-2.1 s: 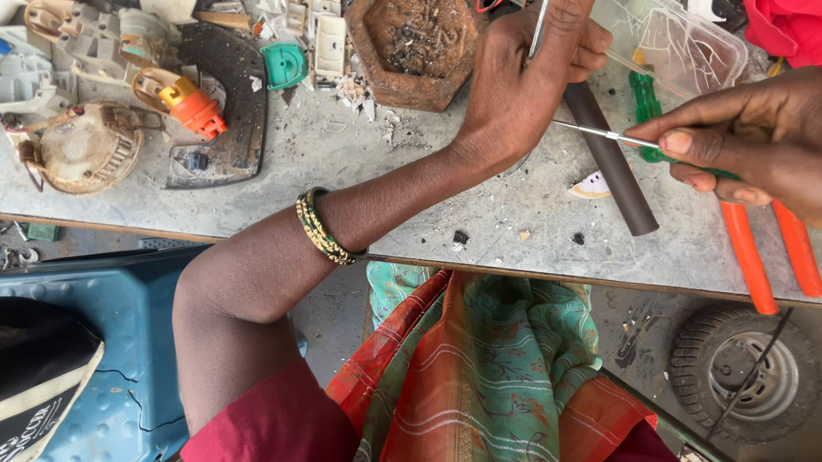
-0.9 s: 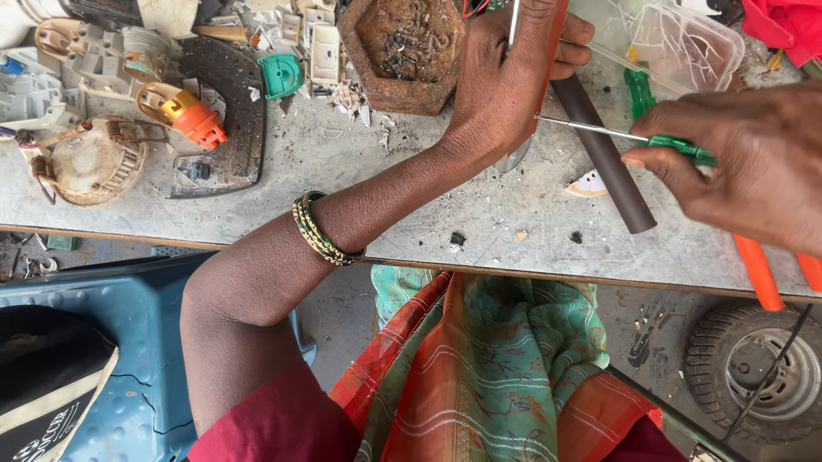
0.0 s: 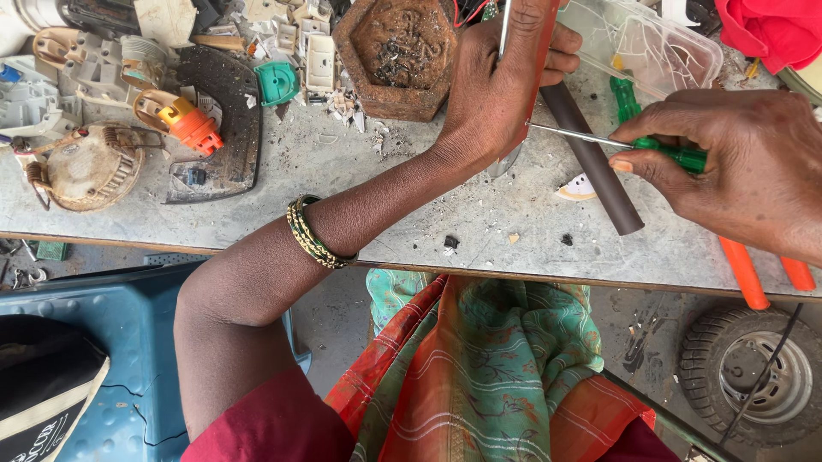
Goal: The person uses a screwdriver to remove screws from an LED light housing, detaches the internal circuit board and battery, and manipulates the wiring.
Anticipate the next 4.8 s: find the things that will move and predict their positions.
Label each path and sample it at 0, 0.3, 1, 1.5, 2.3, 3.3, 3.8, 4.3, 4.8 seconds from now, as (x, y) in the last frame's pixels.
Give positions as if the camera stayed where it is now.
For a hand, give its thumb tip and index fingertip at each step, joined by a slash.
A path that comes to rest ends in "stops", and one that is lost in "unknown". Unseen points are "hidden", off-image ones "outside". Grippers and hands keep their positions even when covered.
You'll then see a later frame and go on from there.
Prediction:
green-handled screwdriver: (625, 144) (619, 144) (620, 151) (616, 150) (634, 108) (625, 94) (625, 95) (614, 102) (608, 111)
LED light panel with red-brown back: (537, 51) (537, 51) (541, 49) (538, 46) outside outside outside (523, 6) (532, 9)
left hand: (533, 13)/(570, 37) (538, 14)/(570, 41) (528, 13)/(566, 31) (526, 13)/(565, 27) outside outside outside outside outside
right hand: (614, 168)/(615, 136) (625, 149)/(606, 133) (631, 177)/(613, 137) (647, 182)/(622, 145) (635, 137)/(635, 131) (633, 111)/(632, 102) (627, 121)/(652, 69) (619, 117)/(612, 96) (619, 107)/(602, 127)

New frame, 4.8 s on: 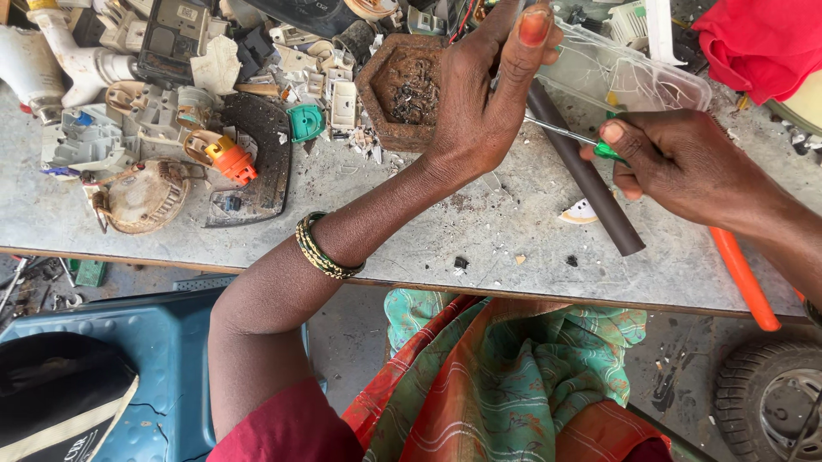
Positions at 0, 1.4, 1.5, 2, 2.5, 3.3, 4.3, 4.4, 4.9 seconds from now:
green-handled screwdriver: (596, 144) (595, 140) (604, 135) (599, 143) (532, 162) (605, 87) (588, 79) (581, 85) (576, 97)
LED light panel with red-brown back: (511, 64) (514, 64) (515, 60) (509, 58) (504, 57) (517, 66) (522, 56) (516, 58) (515, 85)
left hand: (529, 47)/(543, 10) (530, 53)/(549, 40) (494, 22)/(548, 26) outside (469, 8)/outside (496, 15)/outside (500, 371)/(451, 279) (524, 393)/(476, 298) outside/(610, 399)
right hand: (604, 140)/(592, 158) (600, 154)/(609, 142) (614, 151)/(610, 144) (560, 148)/(564, 125) (531, 145)/(533, 132) (550, 100)/(550, 85) (542, 110)/(541, 111) (537, 114)/(533, 117) (532, 125)/(527, 126)

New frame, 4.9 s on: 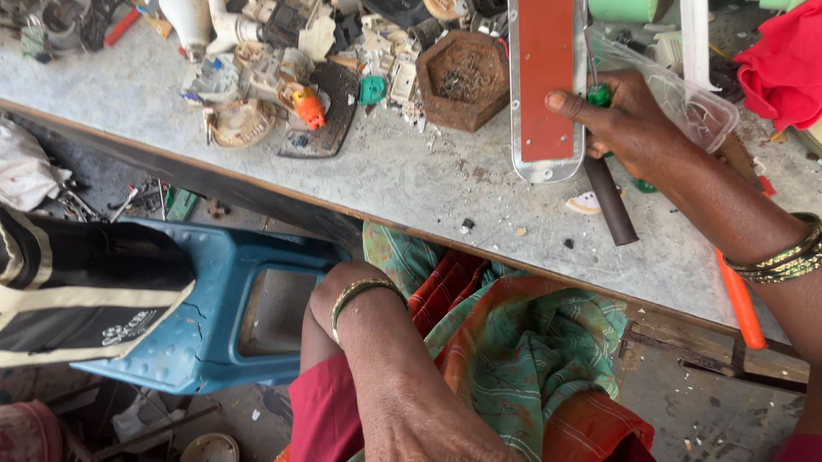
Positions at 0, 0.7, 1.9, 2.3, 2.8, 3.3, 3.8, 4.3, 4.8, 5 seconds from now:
green-handled screwdriver: (597, 87) (594, 109) (584, 92) (584, 81) (588, 59) outside (546, 24) (572, 19) outside (550, 22)
LED light panel with red-brown back: (547, 71) (539, 83) (524, 72) (527, 41) (477, 70) (445, 46) (435, 42) (434, 46) (449, 60) (446, 64)
small circuit board with wires: hidden hidden hidden hidden (524, 79) (493, 80) (520, 58) (531, 43) (540, 39) (493, 85)
clear plastic cover: (668, 100) (668, 100) (668, 100) (668, 100) (668, 100) (668, 100) (668, 100) (652, 95) (636, 90) (637, 88)
left hand: (555, 376)/(552, 303) (576, 383)/(577, 317) (528, 268)/(527, 198) outside outside outside outside outside outside outside
right hand: (554, 103)/(556, 111) (549, 124)/(555, 131) (545, 107)/(542, 97) (538, 97)/(556, 89) (536, 50)/(534, 42) (500, 29)/(506, 23) (511, 86)/(505, 34) (548, 45)/(534, 26) (558, 23)/outside (506, 66)/(500, 6)

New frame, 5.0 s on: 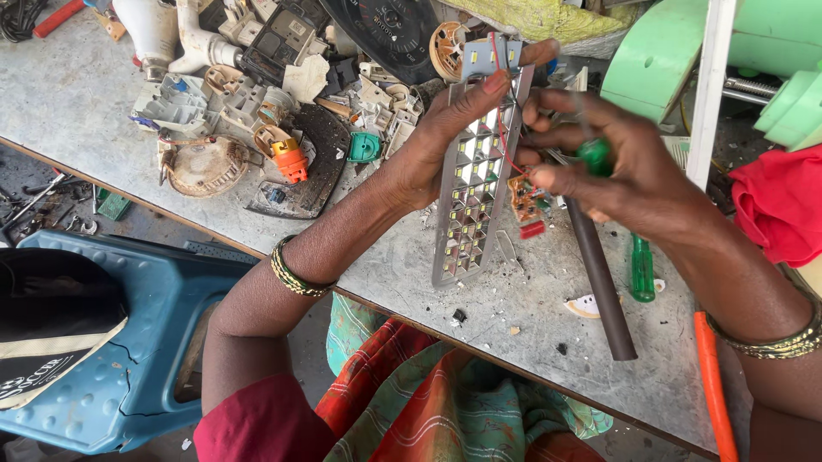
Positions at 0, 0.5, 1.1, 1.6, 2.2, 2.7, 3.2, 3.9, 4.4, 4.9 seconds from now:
green-handled screwdriver: (591, 144) (607, 131) (663, 140) (708, 91) (688, 94) (679, 91) (689, 89) (690, 110) (698, 108) (729, 101)
LED light panel with red-brown back: (475, 167) (482, 166) (472, 179) (504, 172) (487, 195) (515, 199) (529, 185) (480, 192) (482, 207) (505, 203)
small circuit board with wires: (527, 203) (550, 172) (588, 199) (596, 162) (592, 155) (597, 154) (600, 154) (603, 158) (628, 147) (602, 172)
left hand: (492, 76)/(545, 48) (494, 80)/(537, 50) (544, 166)/(555, 114) (554, 198)/(558, 87) (531, 153)/(523, 102) (520, 125)/(532, 116) (519, 109)/(525, 123) (514, 106)/(532, 138) (526, 158)/(579, 193) (546, 150)/(577, 195)
right hand: (537, 177)/(537, 109) (553, 160)/(554, 146) (619, 169)/(589, 171) (638, 102)/(626, 112) (619, 96)/(612, 102) (619, 91)/(610, 97) (623, 83)/(621, 77) (621, 107)/(604, 127) (633, 96)/(617, 119) (646, 96)/(640, 102)

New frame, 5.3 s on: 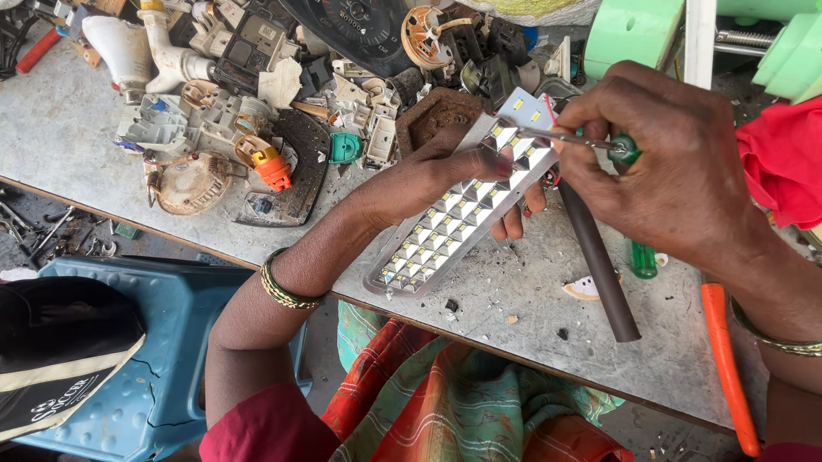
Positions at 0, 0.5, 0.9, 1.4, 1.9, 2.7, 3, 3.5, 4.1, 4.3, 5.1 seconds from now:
green-handled screwdriver: (606, 146) (648, 120) (674, 127) (695, 133) (712, 138) (808, 220) (776, 109) (718, 110) (813, 35) (682, 61) (706, 39)
LED light panel with red-brown back: (465, 199) (468, 204) (459, 235) (345, 360) (378, 301) (453, 170) (452, 157) (403, 196) (379, 385) (357, 289) (262, 82)
small circuit board with wires: (552, 176) (564, 176) (601, 220) (652, 280) (551, 366) (688, 186) (622, 161) (628, 178) (751, 17) (584, 123) (612, 104)
black rectangular battery: hidden hidden hidden (520, 185) (534, 439) (573, 338) (563, 231) (563, 231) (638, 148) outside hidden
left hand: (502, 167)/(533, 176) (524, 174)/(530, 211) (523, 205)/(516, 263) (410, 368)/(408, 393) (443, 294)/(446, 323) (680, 184)/(614, 227) (593, 40)/(571, 86) (495, 172)/(476, 216) (459, 353)/(462, 375) (376, 244)/(401, 248) outside
right hand: (555, 146)/(572, 126) (581, 140)/(584, 133) (633, 131)/(605, 188) (557, 358)/(565, 359) (619, 148)/(592, 136) (691, 210)/(666, 205) (699, 114)/(680, 116) (656, 129)/(625, 158) outside/(704, 44) outside/(654, 25) outside/(641, 56)

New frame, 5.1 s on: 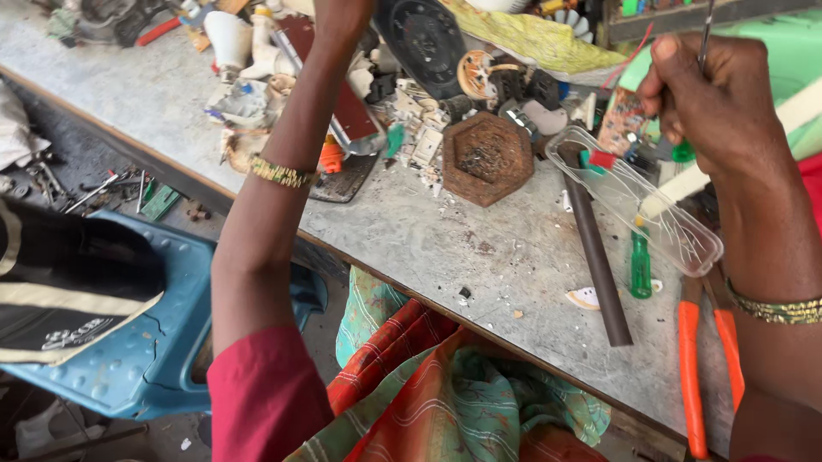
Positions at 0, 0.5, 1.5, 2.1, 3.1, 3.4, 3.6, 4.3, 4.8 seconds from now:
green-handled screwdriver: (696, 83) (762, 100) hidden hidden hidden hidden hidden hidden hidden
small circuit board with wires: (619, 128) (635, 112) (482, 48) hidden (520, 112) stops
black rectangular battery: hidden hidden (603, 90) (621, 103) (615, 98) (606, 100) stops
left hand: (437, 12)/outside (624, 185)/(627, 129) (527, 33)/(564, 61) (558, 80)/(549, 28) (379, 131)/(357, 134) (339, 111)/(342, 114) (336, 95)/(324, 92) (360, 83)/(329, 73) (334, 77)/(305, 54)
right hand: (655, 47)/(645, 93) outside/(722, 54) (579, 139)/(601, 89) (607, 123)/(629, 101) (601, 121)/(622, 96) (593, 124)/(614, 92) (591, 122)/(612, 89) (587, 121)/(608, 89) (592, 120)/(615, 87)

